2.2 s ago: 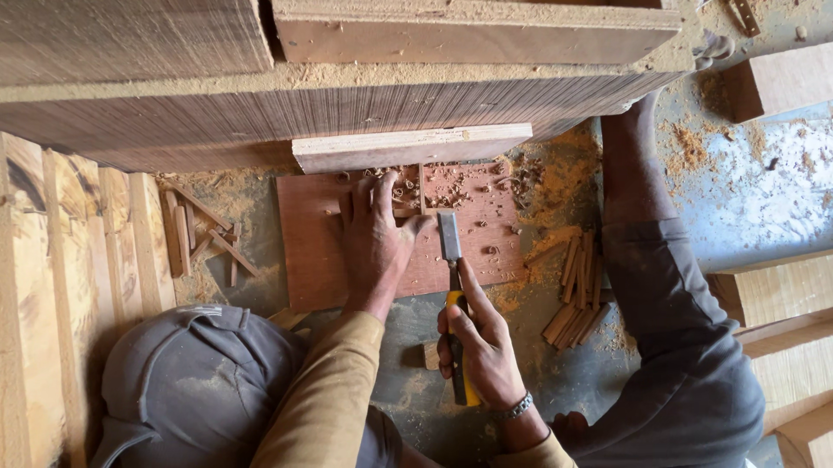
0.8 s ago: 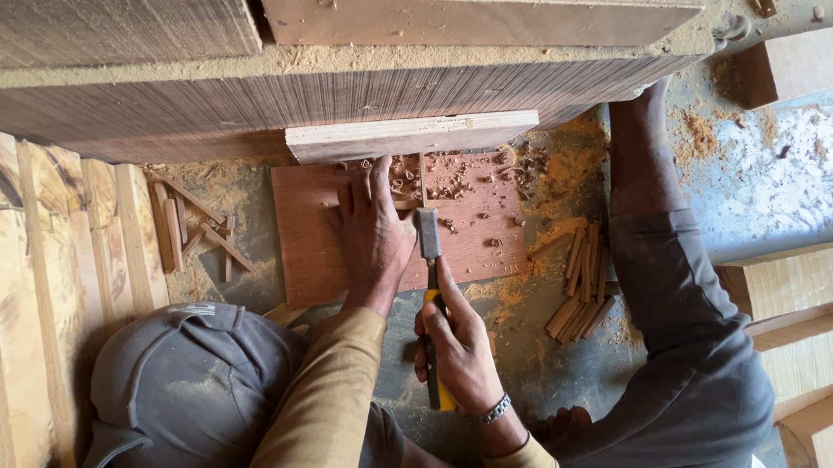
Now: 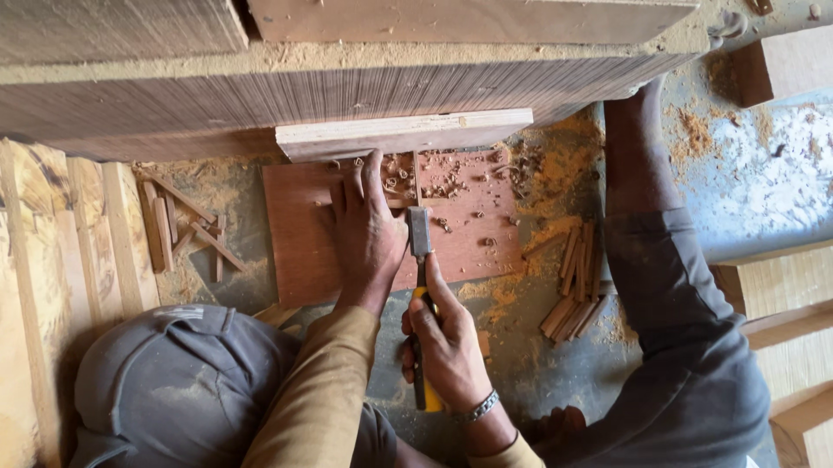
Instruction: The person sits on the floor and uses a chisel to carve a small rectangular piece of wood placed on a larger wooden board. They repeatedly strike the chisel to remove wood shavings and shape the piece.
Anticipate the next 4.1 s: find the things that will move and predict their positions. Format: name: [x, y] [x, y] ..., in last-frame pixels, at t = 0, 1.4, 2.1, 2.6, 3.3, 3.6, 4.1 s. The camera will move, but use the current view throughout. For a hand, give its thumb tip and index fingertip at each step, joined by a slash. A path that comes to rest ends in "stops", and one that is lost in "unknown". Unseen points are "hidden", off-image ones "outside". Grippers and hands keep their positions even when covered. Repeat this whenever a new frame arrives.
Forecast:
chisel with yellow and black handle: [423, 304] [456, 261] [426, 303] [416, 300] [420, 296] [422, 293] [417, 280]
left hand: [410, 215]/[375, 151] [425, 212]/[358, 150] [407, 210]/[363, 153] [403, 210]/[365, 156] [393, 209]/[363, 155] [395, 214]/[365, 159] [399, 207]/[363, 158]
right hand: [414, 304]/[433, 252] [454, 260]/[471, 209] [422, 300]/[437, 255] [410, 293]/[426, 248] [413, 293]/[434, 247] [416, 285]/[431, 241] [414, 269]/[426, 228]

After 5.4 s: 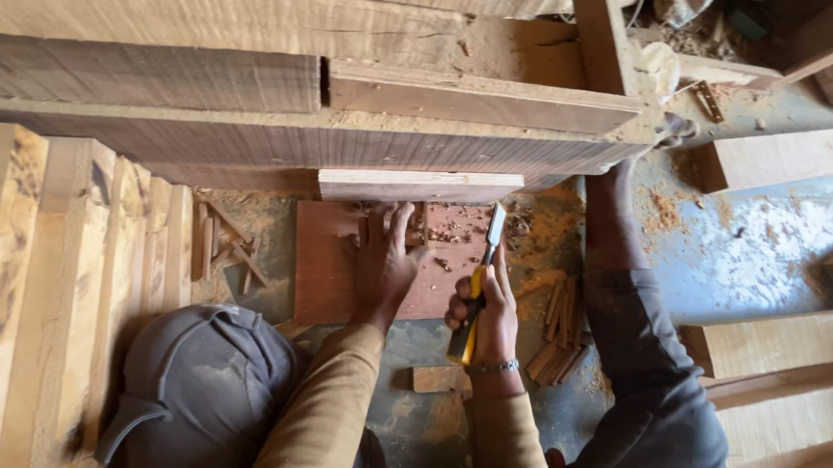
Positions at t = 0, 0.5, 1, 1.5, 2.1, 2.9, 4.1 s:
chisel with yellow and black handle: [478, 283] [480, 322] [446, 330] [436, 330] [423, 322] [439, 325] [431, 302]
left hand: [432, 247]/[407, 205] [429, 243]/[407, 244] [426, 249]/[402, 213] [420, 246]/[398, 205] [418, 228]/[402, 189] [418, 247]/[392, 199] [412, 240]/[390, 195]
right hand: [491, 273]/[501, 242] [485, 310]/[501, 274] [445, 318]/[453, 283] [433, 319]/[445, 284] [419, 311]/[415, 282] [437, 312]/[448, 279] [427, 287]/[434, 256]

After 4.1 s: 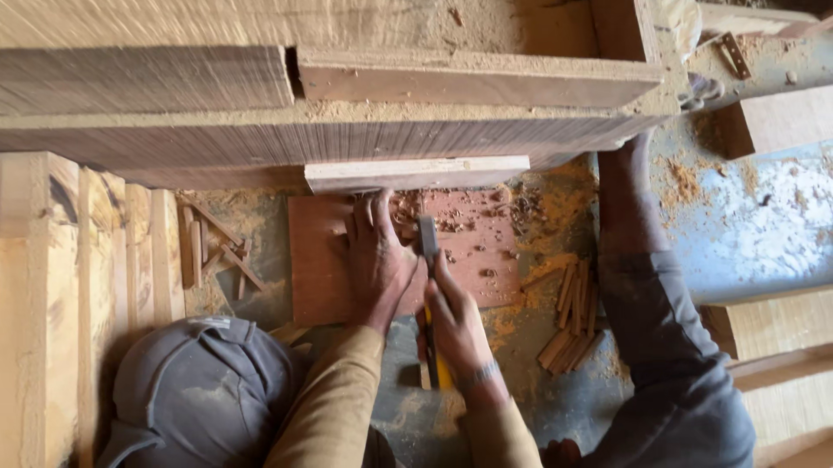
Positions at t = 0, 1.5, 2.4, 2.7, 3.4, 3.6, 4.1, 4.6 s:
chisel with yellow and black handle: [433, 300] [491, 289] [444, 330] [446, 331] [432, 299] [436, 304] [434, 311] [446, 314]
left hand: [411, 234]/[384, 189] [420, 236]/[411, 225] [424, 236]/[396, 203] [418, 239]/[393, 198] [420, 227]/[391, 194] [418, 238]/[391, 199] [410, 231]/[389, 192] [427, 239]/[391, 194]
right hand: [429, 286]/[435, 250] [507, 277]/[516, 241] [446, 319]/[447, 282] [447, 316]/[446, 281] [432, 288]/[440, 253] [437, 289]/[440, 257] [432, 297]/[436, 262] [445, 300]/[448, 265]

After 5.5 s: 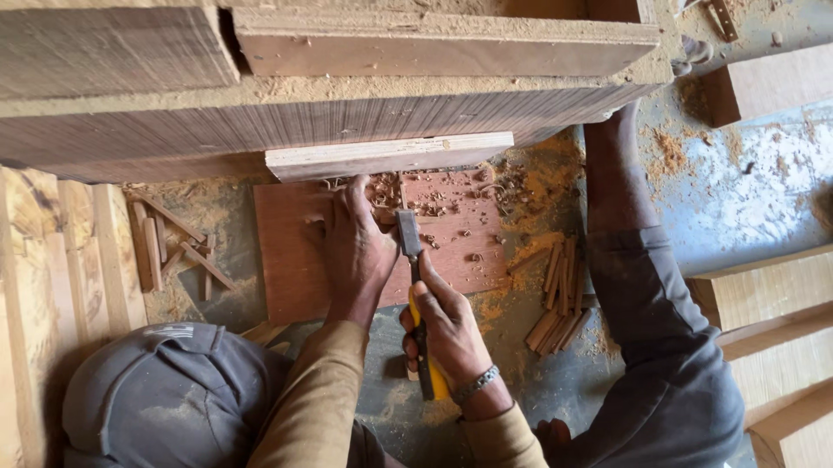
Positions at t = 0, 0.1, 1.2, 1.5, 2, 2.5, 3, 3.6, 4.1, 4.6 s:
chisel with yellow and black handle: [419, 302] [417, 301] [421, 305] [419, 293] [410, 261] [472, 317] [466, 326] [441, 317] [436, 318] [424, 307]
left hand: [399, 222]/[362, 179] [394, 221]/[362, 177] [395, 224]/[362, 181] [400, 222]/[361, 181] [403, 222]/[365, 185] [403, 226]/[392, 211] [408, 229]/[373, 212] [415, 230]/[370, 190] [402, 233]/[349, 189] [396, 233]/[351, 192]
right hand: [417, 288]/[420, 251] [415, 288]/[420, 251] [420, 287]/[420, 252] [420, 274]/[417, 238] [408, 244]/[396, 229] [484, 304]/[490, 265] [468, 315]/[474, 271] [440, 311]/[442, 268] [438, 309]/[436, 269] [422, 299]/[423, 260]

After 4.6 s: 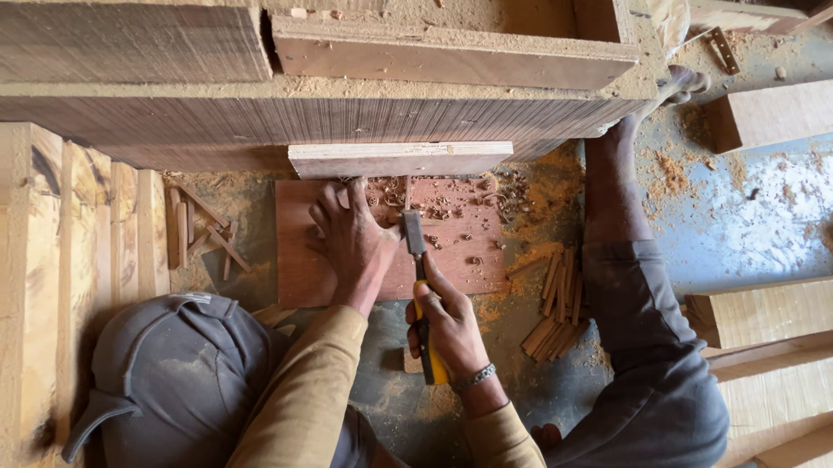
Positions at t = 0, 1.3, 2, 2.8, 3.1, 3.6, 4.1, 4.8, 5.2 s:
chisel with yellow and black handle: [423, 295] [415, 285] [418, 267] [477, 314] [477, 307] [468, 307] [462, 305] [455, 305] [453, 305]
small thin wooden strip: [407, 196] [405, 190] [398, 189] [391, 188] [404, 210] [413, 220] [410, 193] [412, 186] [410, 199]
left hand: [401, 228]/[361, 186] [404, 216]/[355, 177] [406, 208]/[357, 176] [382, 191]/[379, 179] [387, 190]/[392, 172] [408, 195]/[398, 184] [415, 190]/[407, 169] [414, 182]/[406, 174] [392, 208]/[378, 195]
right hand: [420, 286]/[425, 252] [409, 273]/[421, 240] [416, 254]/[414, 230] [486, 308]/[497, 271] [483, 298]/[493, 262] [474, 295]/[481, 260] [466, 293]/[473, 261] [459, 294]/[467, 263] [457, 295]/[464, 260]

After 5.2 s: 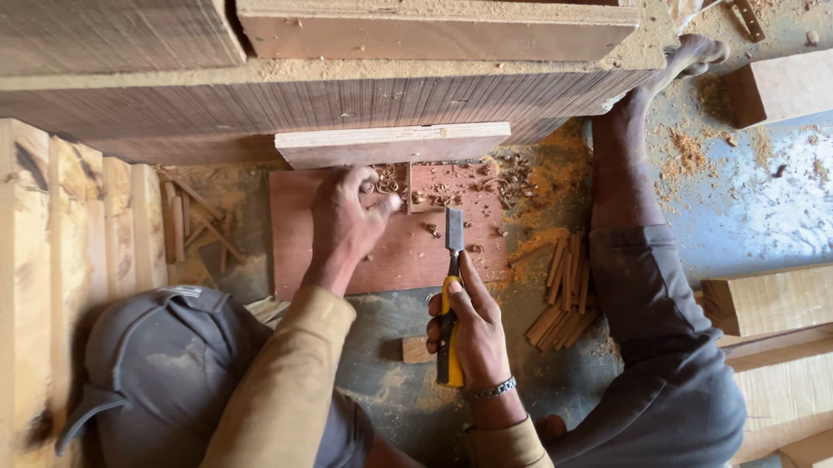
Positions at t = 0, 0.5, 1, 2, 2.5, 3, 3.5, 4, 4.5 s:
chisel with yellow and black handle: [452, 295] [434, 289] [420, 291] [412, 288] [410, 289] [409, 287] [406, 277] [402, 282] [406, 258]
left hand: [390, 197]/[375, 183] [411, 221]/[378, 182] [408, 215]/[374, 171] [406, 217]/[379, 171] [407, 211]/[367, 164] [409, 213]/[368, 171] [403, 212]/[368, 166] [399, 209]/[363, 164] [404, 210]/[361, 164]
right hand: [455, 284]/[463, 249] [428, 288]/[441, 247] [416, 285]/[426, 248] [406, 284]/[424, 247] [405, 284]/[422, 247] [404, 285]/[420, 248] [404, 272]/[417, 233] [404, 276]/[413, 234] [403, 257]/[413, 220]

